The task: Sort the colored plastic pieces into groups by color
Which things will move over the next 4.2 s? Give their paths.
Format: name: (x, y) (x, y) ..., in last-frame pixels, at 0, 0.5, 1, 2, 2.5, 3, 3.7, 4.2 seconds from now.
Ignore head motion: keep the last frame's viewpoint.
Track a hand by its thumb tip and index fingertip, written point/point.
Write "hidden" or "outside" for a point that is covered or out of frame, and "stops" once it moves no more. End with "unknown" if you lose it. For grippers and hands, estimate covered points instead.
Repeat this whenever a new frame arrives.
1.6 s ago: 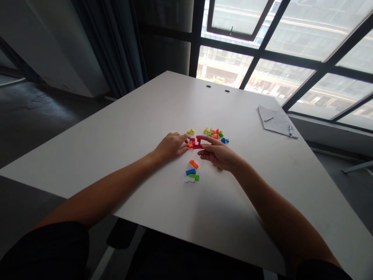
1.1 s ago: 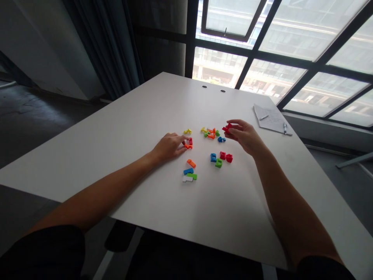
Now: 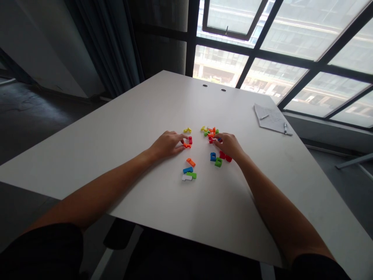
yellow T-shaped piece: (187, 131) (187, 131) (187, 130) (193, 130) stops
yellow square block: hidden hidden (171, 135) (181, 134) (200, 134) (227, 167) stops
blue square block: hidden hidden (172, 140) (172, 140) (182, 140) (216, 169) (219, 171) (219, 171)
yellow square block: hidden hidden (163, 146) (163, 146) (163, 146) (163, 146) (181, 146) (213, 166)
white square block: hidden hidden (163, 139) (163, 139) (163, 139) (163, 139) (191, 149) (211, 157)
left hand: (185, 147)/(188, 140) (185, 149)/(189, 141) (160, 130)/(168, 126) (166, 137)/(173, 133) (182, 147)/(185, 137) (211, 167)/(220, 164) (181, 150)/(181, 146) (208, 161)/(215, 153)
right hand: (215, 141)/(213, 138) (212, 141)/(205, 137) (191, 130)/(185, 127) (182, 136)/(176, 134) (198, 138)/(199, 132) (229, 171)/(228, 161) (229, 169)/(225, 163) (232, 168)/(229, 161)

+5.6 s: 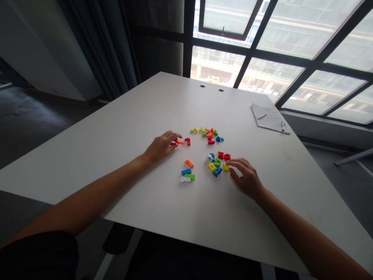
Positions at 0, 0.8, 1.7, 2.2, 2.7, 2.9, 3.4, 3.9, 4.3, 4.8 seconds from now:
orange L-shaped piece: (178, 143) (184, 145) (184, 146) (184, 147) (184, 148) (183, 147) (180, 147) (174, 141) stops
left hand: (176, 145)/(181, 140) (183, 147)/(186, 135) (182, 147)/(192, 142) (183, 146)/(191, 144) (183, 148)/(189, 148) (180, 149)/(187, 147) (187, 148)/(191, 143) (182, 142)/(184, 141) (189, 144)/(191, 139) (212, 145)/(213, 144)
right hand: (230, 169)/(226, 165) (231, 169)/(226, 166) (231, 169)/(226, 167) (230, 168)/(226, 167) (231, 167)/(226, 165) (234, 164)/(229, 163) (228, 168)/(225, 165) (234, 166)/(233, 155) (237, 151)/(233, 148) (224, 142)/(220, 139)

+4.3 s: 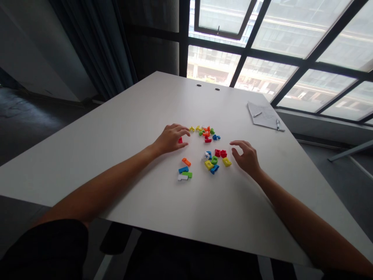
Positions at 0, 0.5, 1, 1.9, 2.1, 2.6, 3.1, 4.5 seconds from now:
red plastic piece: (208, 141) (210, 141) (202, 143) (185, 137) stops
left hand: (187, 143)/(189, 138) (209, 143)/(210, 142) (203, 139)/(198, 143) (187, 135)/(189, 135) (178, 125)/(182, 126) (177, 137)/(179, 132) (185, 142)/(187, 137) (183, 142)/(184, 131)
right hand: (234, 148)/(230, 145) (221, 140)/(217, 137) (221, 140)/(217, 138) (219, 141)/(218, 136) (221, 139)/(219, 133) (221, 140)/(217, 135) (215, 132)/(211, 131) (208, 131)/(205, 132)

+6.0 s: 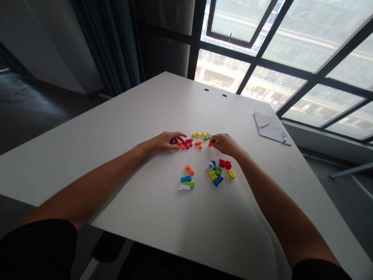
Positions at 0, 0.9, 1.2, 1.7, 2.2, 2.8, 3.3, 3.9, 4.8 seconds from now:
orange T-shaped piece: (199, 145) (199, 145) (199, 145) (199, 145) (199, 145) (199, 145) (228, 136) (229, 139) (231, 143)
green T-shaped piece: (216, 141) (216, 141) (216, 141) (216, 141) (216, 141) (216, 141) (216, 141) (215, 139) (238, 148)
left hand: (180, 148)/(187, 138) (180, 148)/(186, 139) (180, 148)/(186, 139) (182, 147)/(186, 139) (179, 137)/(183, 138) (182, 138)/(188, 135) (178, 138)/(185, 132) (187, 147)/(191, 135) (187, 147)/(191, 135)
right hand: (215, 144)/(210, 145) (222, 139)/(218, 138) (221, 137)/(217, 137) (222, 141)/(220, 140) (219, 140)/(215, 135) (204, 145)/(200, 140) (228, 140)/(228, 131) (209, 140)/(212, 137) (240, 147)/(235, 131)

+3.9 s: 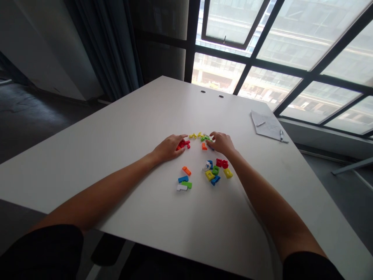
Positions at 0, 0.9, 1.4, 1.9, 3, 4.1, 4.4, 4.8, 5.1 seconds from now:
green T-shaped piece: (210, 139) (234, 147) hidden hidden hidden (234, 147) stops
white T-shaped piece: (206, 136) (206, 136) (206, 136) (206, 136) (208, 135) (216, 139) (222, 140) stops
yellow T-shaped piece: (200, 135) (200, 135) (200, 135) (200, 135) (200, 135) (200, 135) (200, 135) (201, 133) (213, 132)
right hand: (207, 141)/(209, 138) (237, 146)/(232, 131) (215, 149)/(209, 141) (215, 148)/(210, 139) (210, 138)/(207, 134) (217, 135)/(216, 135) (223, 136)/(218, 136) (200, 135)/(198, 131) (211, 131)/(212, 130)

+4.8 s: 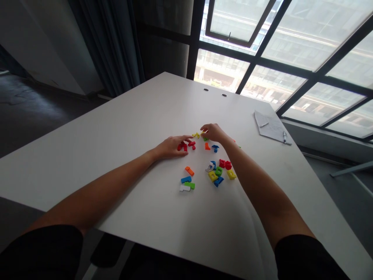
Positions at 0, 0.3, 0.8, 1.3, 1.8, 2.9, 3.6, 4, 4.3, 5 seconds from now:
orange L-shaped piece: (180, 147) (180, 147) (180, 147) (180, 147) (180, 147) (174, 147) (176, 149) (176, 148) (174, 148) (170, 146)
orange L-shaped piece: (207, 146) (207, 146) (207, 146) (207, 146) (207, 146) (189, 155) (188, 152) stops
yellow T-shaped piece: (204, 132) (216, 131) (217, 134) (218, 136) (219, 139) stops
left hand: (187, 153)/(194, 138) (189, 154)/(194, 136) (181, 136)/(185, 128) (178, 135)/(182, 128) (184, 149)/(189, 136) (180, 153)/(186, 140) (183, 156)/(190, 142) (182, 155)/(188, 141) (178, 159)/(185, 139) (182, 152)/(182, 142)
right hand: (203, 134)/(201, 130) (214, 130)/(215, 129) (196, 135)/(195, 133) (209, 130)/(204, 126) (246, 158)/(242, 156) (196, 156)/(185, 149) (185, 155)/(187, 148) (190, 153)/(186, 142) (202, 148)/(198, 144) (244, 154)/(241, 151)

